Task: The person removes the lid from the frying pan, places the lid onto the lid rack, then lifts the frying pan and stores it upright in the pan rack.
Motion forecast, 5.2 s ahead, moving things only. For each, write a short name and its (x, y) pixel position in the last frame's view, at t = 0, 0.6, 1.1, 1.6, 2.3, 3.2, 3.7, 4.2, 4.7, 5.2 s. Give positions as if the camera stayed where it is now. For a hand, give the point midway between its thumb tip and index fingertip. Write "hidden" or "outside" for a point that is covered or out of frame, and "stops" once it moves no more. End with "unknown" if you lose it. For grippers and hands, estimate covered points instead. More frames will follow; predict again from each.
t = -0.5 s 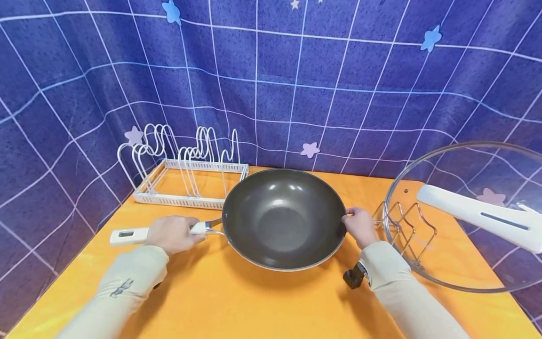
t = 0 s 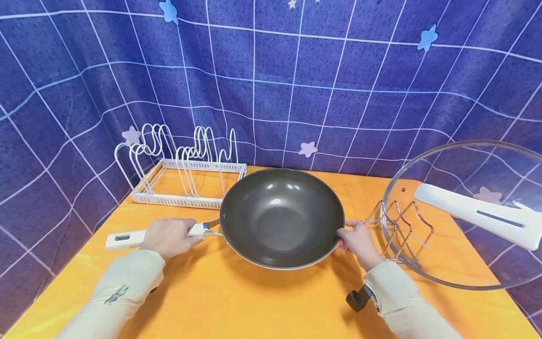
white frying pan with dark interior: (279, 220) (279, 220) (280, 214) (288, 200) (287, 201) (287, 200) (288, 192) (292, 194) stops
left hand: (191, 236) (164, 245) (164, 240) (183, 228) (187, 241) (184, 252) (202, 257) (222, 268) (234, 271) (246, 257)
right hand: (336, 227) (329, 239) (329, 230) (334, 213) (316, 229) (315, 228) (323, 211) (329, 211) (323, 217) (300, 248)

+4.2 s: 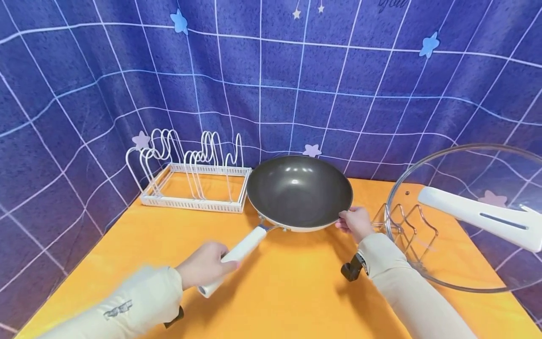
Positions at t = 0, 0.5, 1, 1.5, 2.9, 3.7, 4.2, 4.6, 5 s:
left hand: (229, 267) (240, 271) (252, 257) (265, 263) (288, 256) (289, 252) (294, 254) (296, 253) (296, 259)
right hand: (334, 213) (327, 220) (305, 249) (275, 267) (250, 277) (251, 286) (261, 294) (262, 289) (261, 297)

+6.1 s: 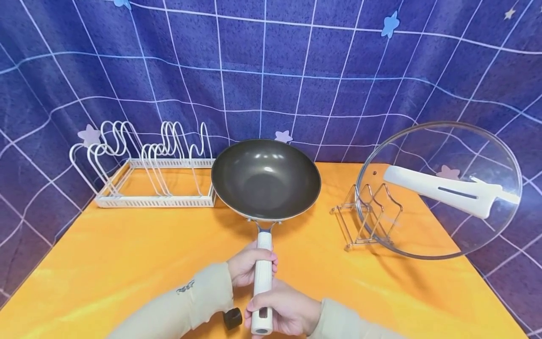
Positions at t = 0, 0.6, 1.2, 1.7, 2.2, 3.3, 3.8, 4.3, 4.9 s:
white frying pan with dark interior: (266, 184) (259, 176) (258, 175) (255, 168) (257, 154) (246, 145) (236, 145) (245, 144) (248, 131)
left hand: (270, 254) (266, 248) (270, 246) (267, 243) unknown
right hand: (242, 297) (243, 297) (249, 289) (244, 289) (233, 292) (244, 280) (245, 291) (243, 287) (244, 285)

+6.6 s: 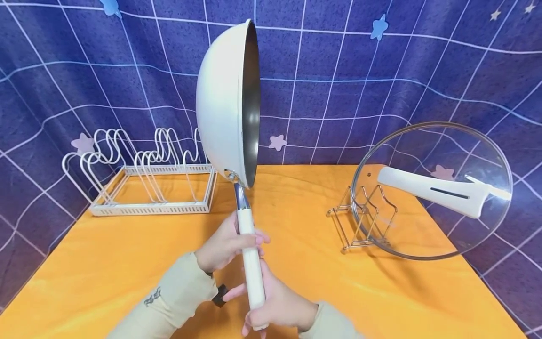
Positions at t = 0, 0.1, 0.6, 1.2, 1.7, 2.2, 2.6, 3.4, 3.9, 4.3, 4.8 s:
white frying pan with dark interior: (229, 113) (230, 111) (220, 111) (219, 104) (198, 97) (190, 97) (175, 101) (165, 89) (152, 84) (139, 85) (134, 81)
left hand: (253, 230) (252, 230) (246, 231) (238, 233) (225, 233) (216, 227) (207, 225) (200, 221) (184, 222) (175, 224) (176, 215)
right hand: (241, 281) (240, 280) (233, 290) (222, 288) (210, 287) (203, 284) (195, 291) (191, 287) (176, 292) (167, 298) (166, 279)

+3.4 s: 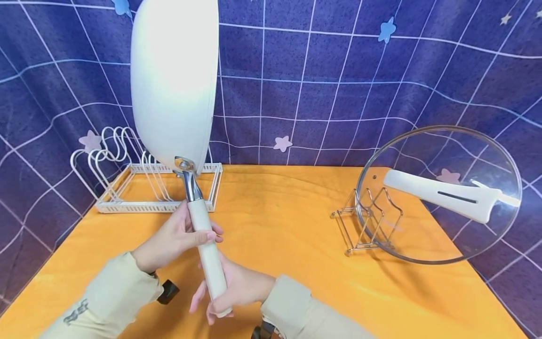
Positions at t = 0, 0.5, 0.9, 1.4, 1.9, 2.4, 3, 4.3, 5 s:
white frying pan with dark interior: (175, 89) (163, 84) (150, 84) (145, 80) (150, 75) (150, 77) (166, 86) (170, 104) (171, 109)
left hand: (207, 220) (192, 221) (182, 223) (183, 214) (187, 204) (186, 203) (190, 209) (190, 216) (188, 219)
right hand: (197, 285) (182, 289) (173, 295) (172, 277) (177, 255) (177, 255) (178, 264) (174, 270) (174, 277)

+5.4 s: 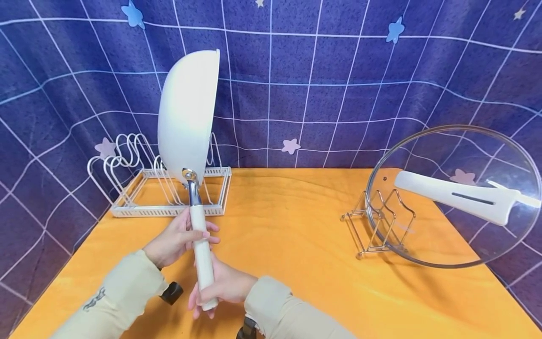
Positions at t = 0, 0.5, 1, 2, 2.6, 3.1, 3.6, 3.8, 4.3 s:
white frying pan with dark interior: (186, 121) (190, 125) (190, 128) (190, 132) (190, 135) (189, 137) (193, 145) (193, 145) (195, 151)
left hand: (202, 223) (203, 224) (204, 226) (206, 227) (206, 231) (206, 232) (208, 237) stops
right hand: (187, 280) (188, 281) (189, 280) (191, 279) (192, 284) (193, 289) (194, 295) stops

